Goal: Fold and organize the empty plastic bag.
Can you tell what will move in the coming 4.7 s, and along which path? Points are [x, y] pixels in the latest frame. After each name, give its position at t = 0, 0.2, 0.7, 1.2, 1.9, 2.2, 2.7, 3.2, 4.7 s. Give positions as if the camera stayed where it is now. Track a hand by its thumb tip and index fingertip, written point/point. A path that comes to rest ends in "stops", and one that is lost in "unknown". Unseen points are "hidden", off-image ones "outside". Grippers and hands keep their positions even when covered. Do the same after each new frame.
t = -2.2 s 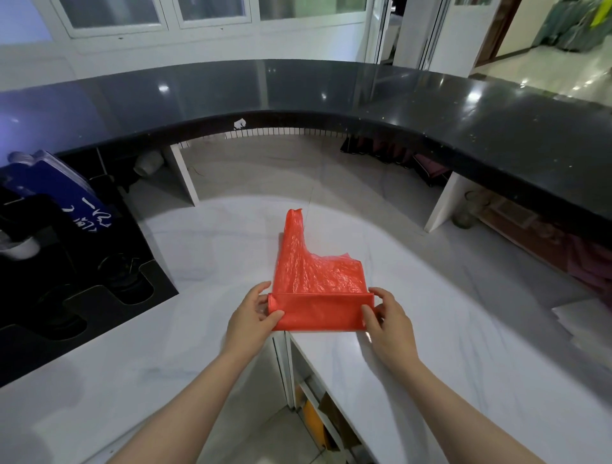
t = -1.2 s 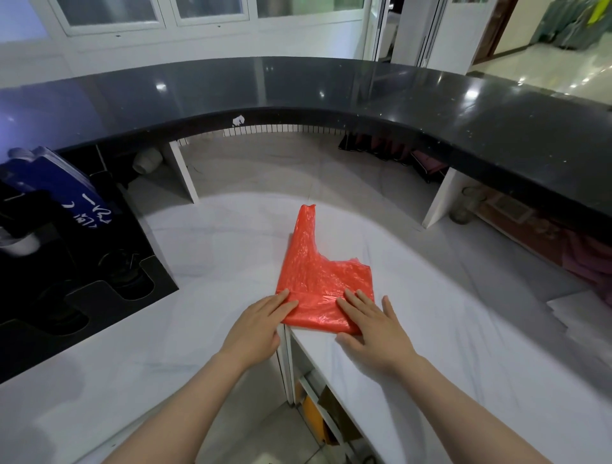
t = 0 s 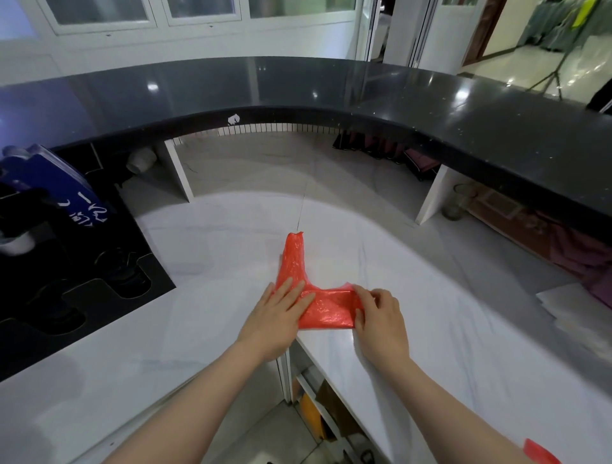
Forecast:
red plastic bag: [318, 304] [320, 306] [318, 310] [308, 302] [319, 308] [312, 308] [316, 304] [319, 303] [333, 339]
left hand: [299, 316]/[312, 287] [311, 326]/[312, 291] [279, 330]/[300, 294] [270, 296]/[268, 293] [289, 314]/[289, 282] [294, 331]/[290, 285] [277, 300]/[273, 295] [277, 307]/[289, 275] [291, 333]/[313, 305]
right hand: [357, 309]/[357, 283] [338, 312]/[345, 282] [368, 330]/[348, 291] [356, 310]/[355, 318] [361, 303]/[364, 286] [330, 329]/[331, 292] [353, 305]/[356, 297] [357, 300]/[361, 278] [346, 359]/[377, 326]

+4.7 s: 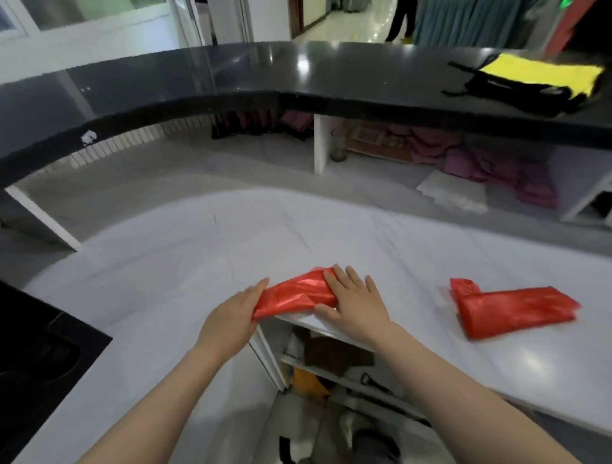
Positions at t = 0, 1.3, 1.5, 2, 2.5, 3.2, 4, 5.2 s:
red plastic bag: [296, 294] [508, 309] [509, 301] [516, 303] outside hidden hidden hidden
red plastic bag: [512, 310] [525, 299] [525, 292] [518, 315] outside hidden hidden hidden
left hand: [259, 310]/[266, 277] [501, 335]/[504, 286] [488, 322]/[501, 282] [475, 306]/[490, 299] [597, 337]/outside unknown
right hand: [315, 302]/[325, 265] [531, 325]/[519, 287] [534, 311]/[517, 284] [564, 324]/[546, 318] outside unknown

